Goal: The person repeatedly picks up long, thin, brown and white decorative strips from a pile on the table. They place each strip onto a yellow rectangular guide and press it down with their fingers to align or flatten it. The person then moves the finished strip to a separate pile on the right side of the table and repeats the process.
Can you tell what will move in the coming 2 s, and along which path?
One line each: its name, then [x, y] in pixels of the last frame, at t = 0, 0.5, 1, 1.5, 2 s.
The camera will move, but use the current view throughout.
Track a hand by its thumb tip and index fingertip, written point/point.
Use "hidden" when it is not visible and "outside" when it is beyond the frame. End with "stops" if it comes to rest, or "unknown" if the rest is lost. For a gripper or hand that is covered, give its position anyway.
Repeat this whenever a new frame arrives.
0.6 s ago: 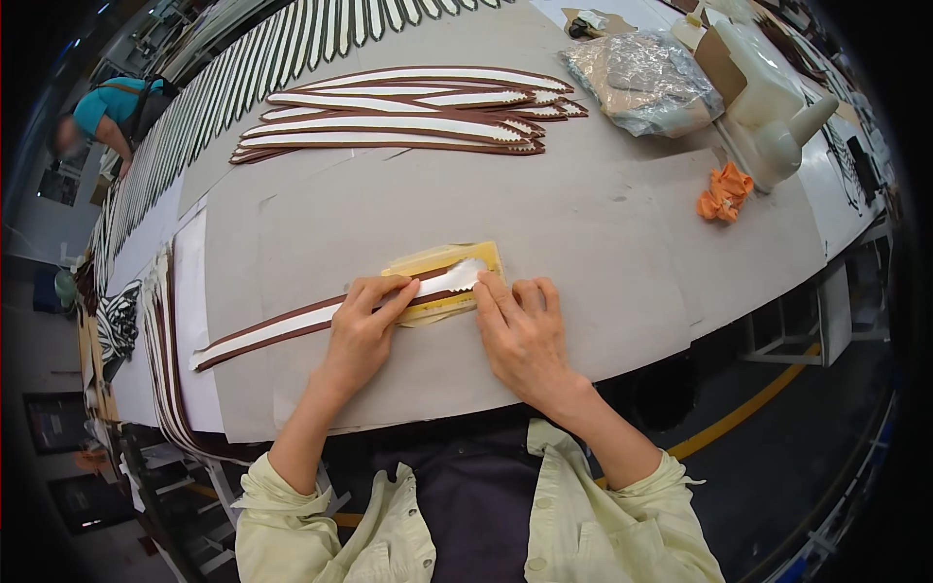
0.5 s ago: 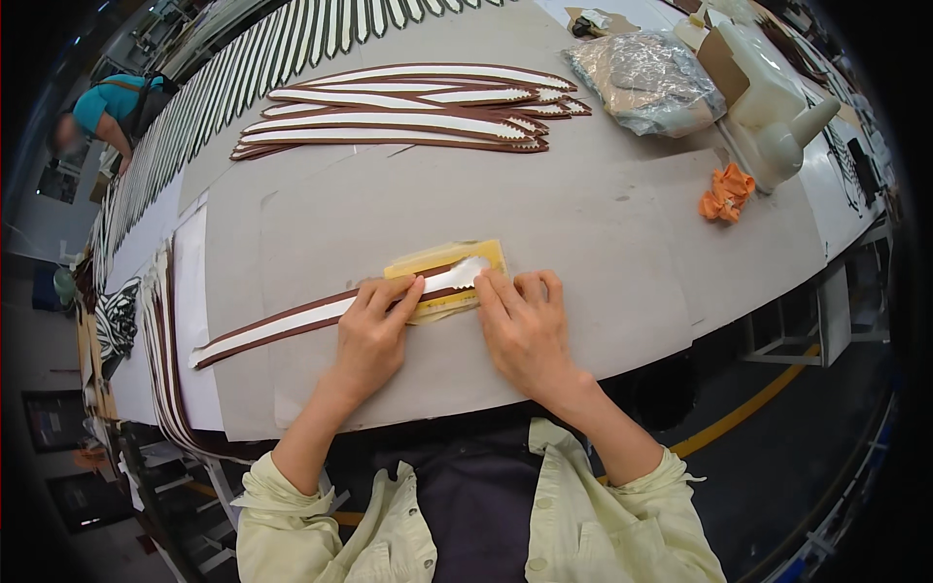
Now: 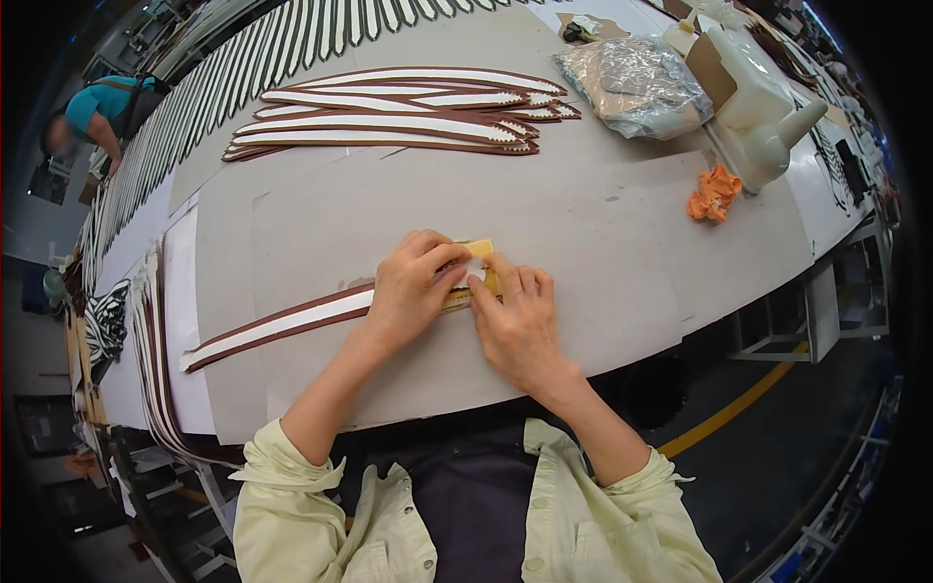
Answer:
left hand: [459, 269]/[464, 253] [453, 269]/[462, 253] [443, 288]/[465, 263] [434, 294]/[460, 264] [420, 301]/[443, 265]

